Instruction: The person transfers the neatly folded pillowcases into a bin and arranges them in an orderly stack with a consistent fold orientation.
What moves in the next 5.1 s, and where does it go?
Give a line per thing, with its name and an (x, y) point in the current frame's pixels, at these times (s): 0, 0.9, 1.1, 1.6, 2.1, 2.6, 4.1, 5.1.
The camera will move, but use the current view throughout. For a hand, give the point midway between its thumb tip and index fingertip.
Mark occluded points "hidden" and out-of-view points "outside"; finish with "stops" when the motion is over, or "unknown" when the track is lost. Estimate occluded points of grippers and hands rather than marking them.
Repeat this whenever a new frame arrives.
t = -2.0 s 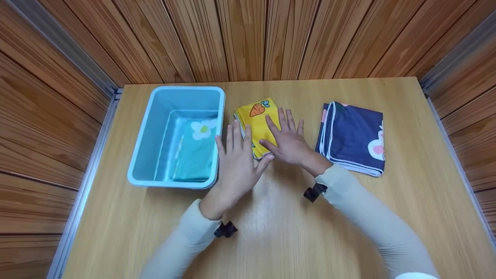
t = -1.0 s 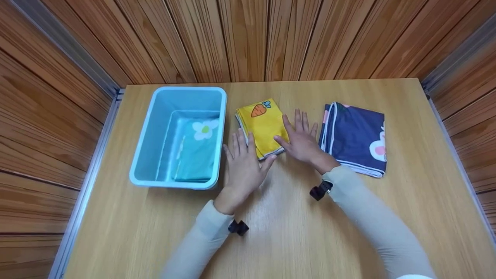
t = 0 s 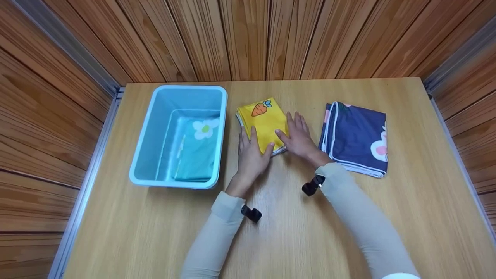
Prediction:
yellow carrot-print pillowcase: (264, 127) (264, 128) (265, 130) (267, 132) (269, 134) stops
left hand: (266, 136) (259, 135) (257, 135) (255, 137) (257, 136) (258, 135) (260, 128) (265, 134)
right hand: (285, 122) (287, 125) (288, 124) (292, 123) (292, 125) (292, 125) (285, 129) (282, 134)

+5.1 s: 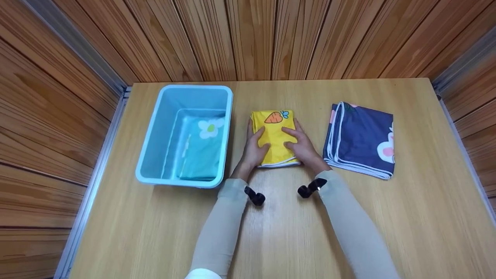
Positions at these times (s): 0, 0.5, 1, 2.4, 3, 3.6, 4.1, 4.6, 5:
yellow carrot-print pillowcase: (275, 138) (276, 138) (276, 138) (279, 134) (281, 133) (282, 131) (284, 128) (285, 125) (286, 123)
right hand: (288, 134) (288, 134) (288, 134) (292, 130) (294, 129) (297, 126) (298, 123) (302, 120) (303, 117)

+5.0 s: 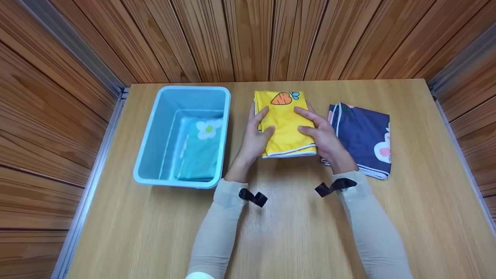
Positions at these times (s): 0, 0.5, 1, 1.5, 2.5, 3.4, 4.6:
yellow carrot-print pillowcase: (284, 124) (286, 120) (291, 116) (291, 117) (285, 121) (279, 123) (265, 125)
left hand: (275, 116) (277, 112) (280, 108) (278, 110) (272, 115) (265, 116) (252, 118)
right hand: (301, 118) (304, 115) (309, 109) (309, 110) (304, 114) (296, 116) (282, 119)

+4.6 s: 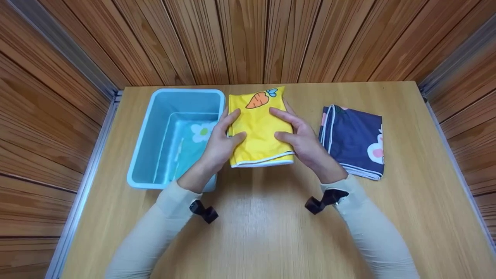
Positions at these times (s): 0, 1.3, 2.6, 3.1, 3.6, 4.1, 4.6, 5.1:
yellow carrot-print pillowcase: (260, 127) (239, 133) (210, 140) (200, 140) (191, 140) (186, 138) (181, 140) (181, 140)
left hand: (246, 120) (226, 125) (197, 129) (187, 130) (179, 129) (174, 127) (169, 128) (169, 128)
right hand: (276, 122) (255, 128) unknown

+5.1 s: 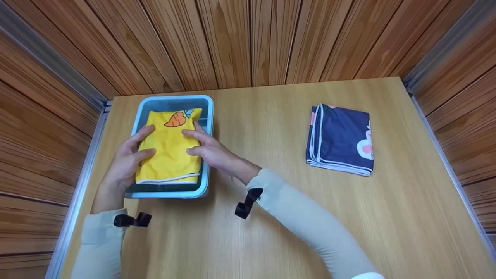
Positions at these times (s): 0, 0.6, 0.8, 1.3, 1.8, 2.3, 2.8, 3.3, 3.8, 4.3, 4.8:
yellow carrot-print pillowcase: (169, 147) (183, 158) stops
left hand: (158, 136) (152, 132) (154, 131) (157, 131) (164, 133) (177, 137) (189, 138) (207, 138) (225, 136) (247, 137) (262, 139)
right hand: (189, 141) (189, 144) (189, 144) (189, 142) (194, 140) (208, 138) (230, 137) (249, 138) (259, 138) (274, 138) (288, 138)

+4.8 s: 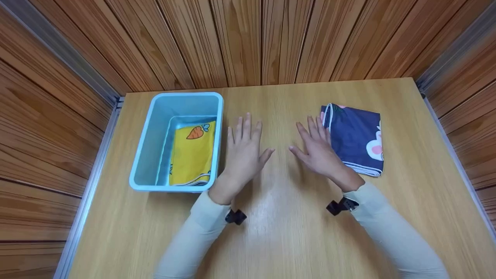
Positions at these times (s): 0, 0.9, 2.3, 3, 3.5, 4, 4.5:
left hand: (271, 137) (293, 134) (324, 137) stops
right hand: (297, 136) (323, 128) (364, 125) (377, 132) (380, 133) (380, 136) (375, 138)

